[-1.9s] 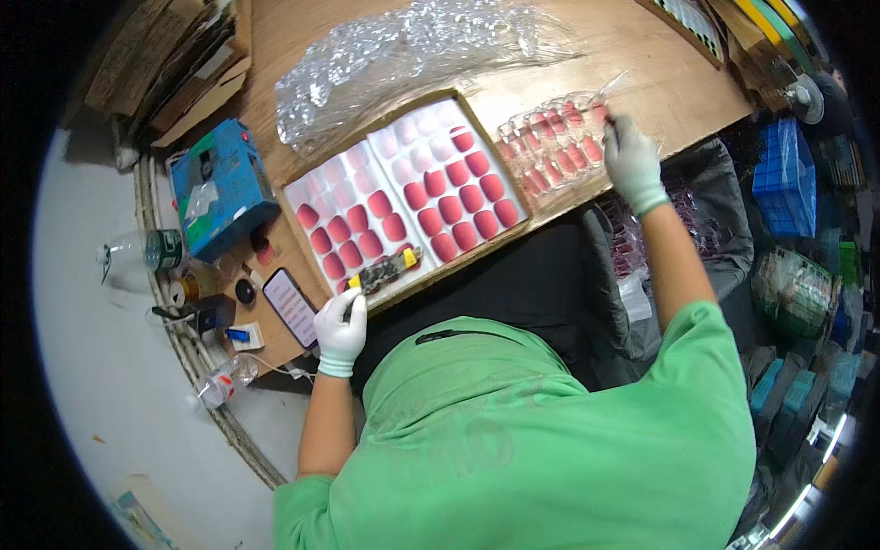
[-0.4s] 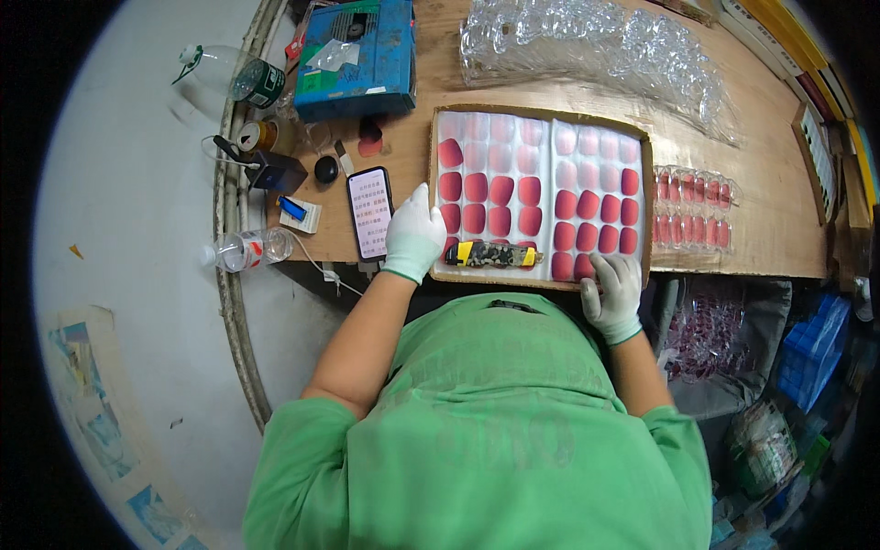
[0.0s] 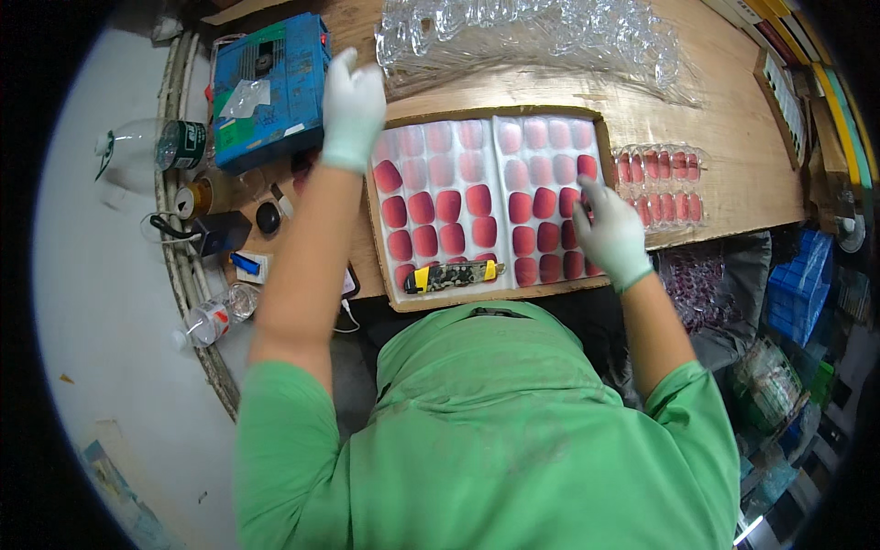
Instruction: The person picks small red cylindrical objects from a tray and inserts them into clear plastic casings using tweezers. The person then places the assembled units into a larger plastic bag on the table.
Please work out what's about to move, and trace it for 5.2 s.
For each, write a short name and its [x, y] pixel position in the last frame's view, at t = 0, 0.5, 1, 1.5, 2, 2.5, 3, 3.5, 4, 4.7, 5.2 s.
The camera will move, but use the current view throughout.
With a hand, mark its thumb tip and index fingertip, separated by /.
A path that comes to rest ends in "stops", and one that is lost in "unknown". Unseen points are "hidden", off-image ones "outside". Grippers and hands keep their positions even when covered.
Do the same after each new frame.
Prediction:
clear glasses frame: hidden [373, 36] [433, 241] [452, 288] [497, 283] [493, 283] [514, 291] [518, 278] [540, 333] [582, 250] [539, 287]
red tinted lens: [587, 166] [582, 167] [566, 244] [497, 346] [500, 310] [495, 309] [520, 326] [528, 304] [560, 361] hidden hidden
red tinted lens: [386, 176] [386, 176] [386, 176] [386, 176] [386, 176] [386, 176] [386, 176] [386, 176] [386, 176] [449, 232] [502, 269]
left hand: [369, 75]/[357, 58] [364, 26]/[367, 37] [434, 275]/[441, 245] [439, 310]/[445, 286] [489, 294]/[497, 286] [484, 291]/[487, 282] [502, 303]/[500, 292] [507, 295]/[510, 260] [510, 336]/[523, 307] [454, 228]/[454, 218] [494, 285]/[499, 249]
right hand: [576, 205]/[581, 181] [584, 182]/[590, 177] [565, 243]/[567, 231] [516, 306]/[515, 276] [522, 275]/[520, 253] [520, 272]/[509, 272] [538, 292]/[530, 295] [526, 293]/[528, 284] [545, 340]/[552, 311] [563, 308]/[565, 253] [554, 312]/[538, 305]

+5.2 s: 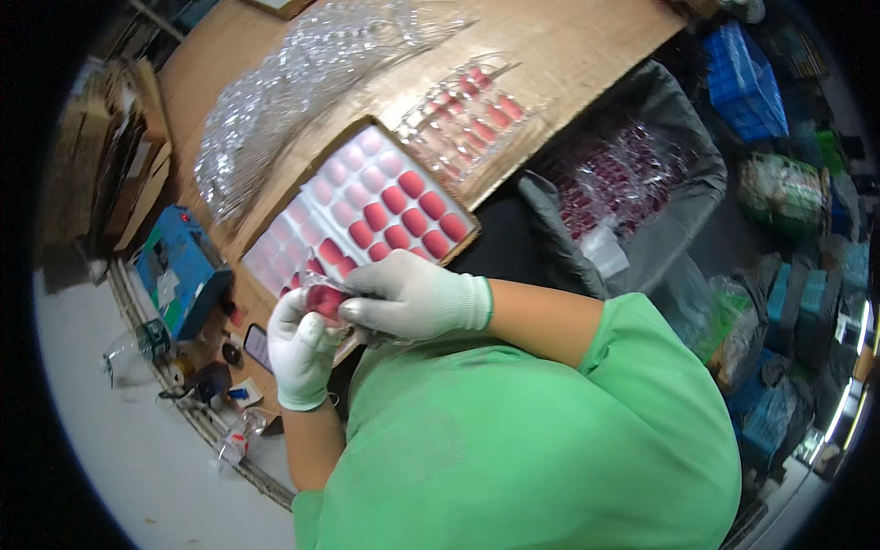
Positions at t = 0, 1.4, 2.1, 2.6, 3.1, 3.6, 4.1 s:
clear glasses frame: [334, 298] [338, 317] [371, 249] [485, 94] [484, 87] [456, 91] [456, 91]
clear glasses frame: hidden hidden hidden hidden [215, 183] [188, 215] [317, 297]
red tinted lens: [325, 300] [333, 321] [363, 255] [477, 89] [480, 85] [456, 91] [456, 91]
red tinted lens: [360, 234] [360, 234] [360, 234] [360, 234] [360, 234] [360, 234] [409, 230]
left hand: [312, 316]/[308, 289] [324, 341]/[321, 328] [318, 272]/[307, 252] [268, 252]/[248, 250] [216, 185]/[231, 201] [206, 206]/[191, 219] [326, 321]/[319, 305]
right hand: [351, 310]/[354, 309] [364, 327]/[351, 319] [401, 245]/[398, 234] [485, 97]/[484, 95] [485, 92]/[489, 79] [375, 242]/[373, 221] [418, 230]/[412, 222]

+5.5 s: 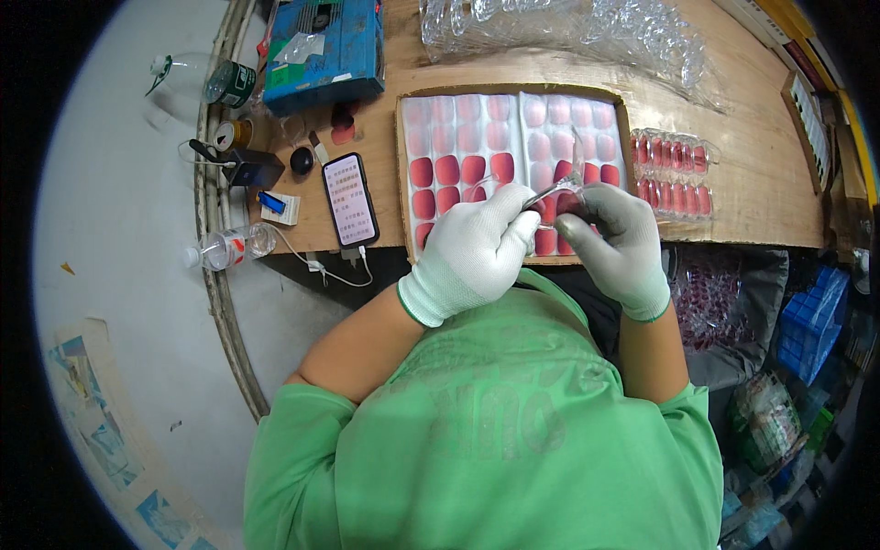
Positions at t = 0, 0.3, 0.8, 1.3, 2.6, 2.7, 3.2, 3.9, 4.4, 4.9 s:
clear glasses frame: [550, 195] [560, 215] [574, 280] [635, 238] [590, 271] [588, 257] [597, 233] [720, 161] stops
clear glasses frame: hidden hidden hidden hidden hidden hidden hidden outside [527, 172] [516, 175]
red tinted lens: [565, 203] [563, 219] [559, 284] [620, 276] hidden hidden hidden hidden hidden hidden
red tinted lens: [502, 166] [502, 166] [502, 166] [525, 196] [582, 277] [589, 264] [590, 235] [717, 155] stops
red tinted lens: [565, 172] [565, 172] [565, 172] [565, 172] [565, 172] [565, 172] [565, 172] [565, 172] [569, 176] [594, 207]
left hand: [527, 219]/[530, 209] [542, 232]/[549, 209] [542, 231]/[540, 221] [531, 205]/[522, 191] [576, 292]/[577, 278] [574, 285]/[576, 265] [569, 249]/[575, 229] [420, 12]/[405, 19] [506, 201]/[508, 182] [508, 215]/[516, 196]
right hand: [562, 220]/[565, 211] [565, 238]/[571, 224] [574, 293]/[582, 270] [621, 280]/[630, 216] [594, 285]/[580, 278] [591, 282]/[581, 272] [588, 259]/[590, 246] [705, 168]/[708, 161] [561, 187]/[574, 175] [594, 222]/[601, 206]

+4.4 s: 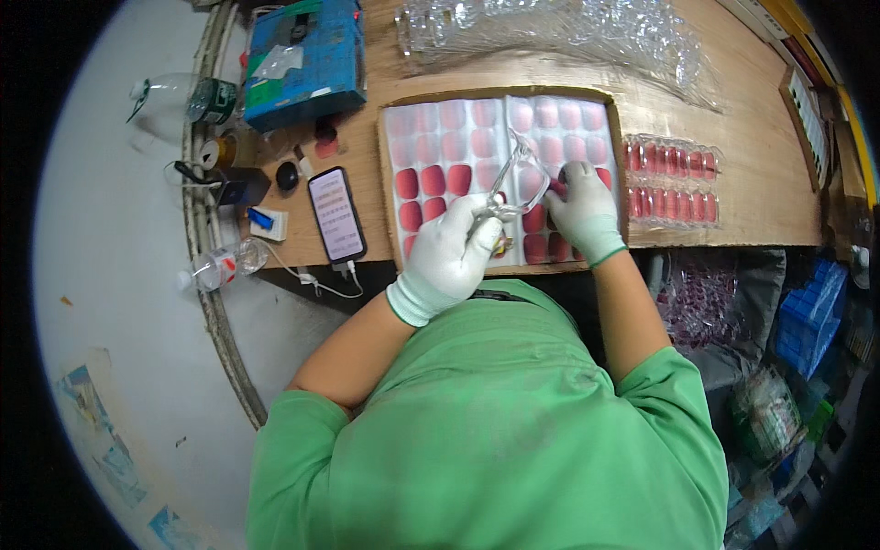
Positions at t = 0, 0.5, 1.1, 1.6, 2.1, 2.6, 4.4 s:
clear glasses frame: [512, 190] [498, 201] [533, 226] [524, 246] [487, 283] [482, 273] [599, 250]
red tinted lens: [558, 186] [581, 226] [543, 233] [540, 248] [499, 284] [492, 280] [579, 287]
red tinted lens: [459, 179] [459, 179] [459, 179] [459, 179] [459, 179] [459, 179] [500, 220]
left hand: [490, 221]/[492, 201] [489, 241]/[499, 219] [523, 252]/[532, 249] [510, 268]/[513, 265] [481, 288]/[487, 273] [469, 286]/[462, 264] [500, 214]/[489, 200]
right hand: [550, 196]/[564, 183] [581, 238]/[589, 221] [560, 230]/[554, 224] [550, 251]/[543, 251] [524, 283]/[522, 276] [498, 287]/[501, 268] [571, 292]/[584, 228]

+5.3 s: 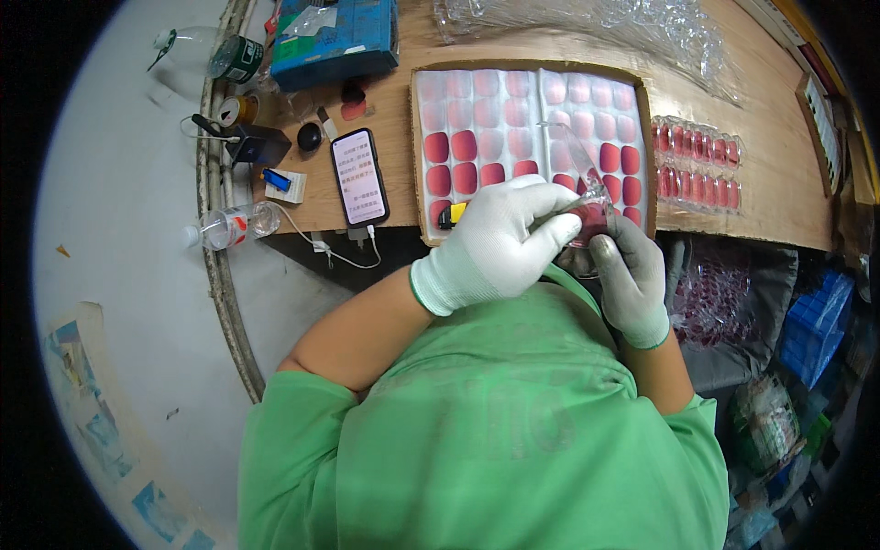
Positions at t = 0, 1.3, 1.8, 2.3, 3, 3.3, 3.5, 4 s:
clear glasses frame: [588, 224] [752, 168] hidden hidden [749, 161] stops
clear glasses frame: hidden hidden hidden hidden [424, 24] [427, 9] [484, 164] [550, 191]
pile of clear glasses frames: [584, 27] [584, 27] [588, 10] [580, 27] [596, 25] stops
red tinted lens: [588, 220] [751, 162] hidden hidden hidden hidden hidden hidden
red tinted lens: [609, 157] [609, 157] [609, 157] [609, 157] [609, 157] [611, 172] [582, 199] [558, 192]
left hand: [569, 224]/[576, 214] outside outside outside [437, 1]/[435, 8] [445, 42]/[447, 32] [483, 192]/[489, 177] [524, 221]/[533, 198]
right hand: [599, 240]/[576, 236] [751, 173]/[750, 174] [679, 32]/[702, 17] [638, 9]/outside [601, 175]/[616, 161] [604, 181]/[609, 174] [582, 211]/[582, 201] [568, 213]/[576, 187]

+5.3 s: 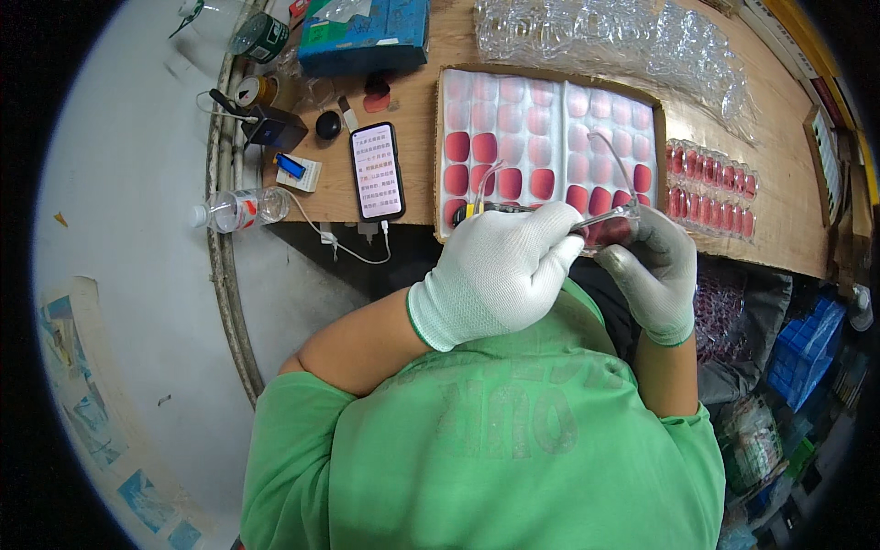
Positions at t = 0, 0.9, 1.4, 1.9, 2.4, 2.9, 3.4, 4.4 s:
clear glasses frame: [591, 227] [577, 260] [599, 227] [611, 198] [566, 209] [565, 220] [609, 254] [654, 211]
red tinted lens: [606, 232] [583, 271] [603, 270] hidden hidden hidden hidden hidden
red tinted lens: [484, 147] [484, 147] [484, 147] [501, 167] [550, 201] [566, 226] [612, 264] [653, 204]
left hand: [565, 241]/[572, 228] [545, 283]/[560, 254] [470, 155]/[455, 137] [486, 164]/[491, 154] [532, 207]/[533, 186] [552, 229]/[561, 219] [588, 272]/[597, 258] [563, 114]/[560, 94]
right hand: [602, 254]/[599, 236] [579, 266]/[607, 225] [598, 291]/[609, 216] [607, 250]/[610, 200] [567, 244]/[566, 227] [584, 252]/[565, 246] [603, 277]/[590, 265] [665, 233]/[669, 221]

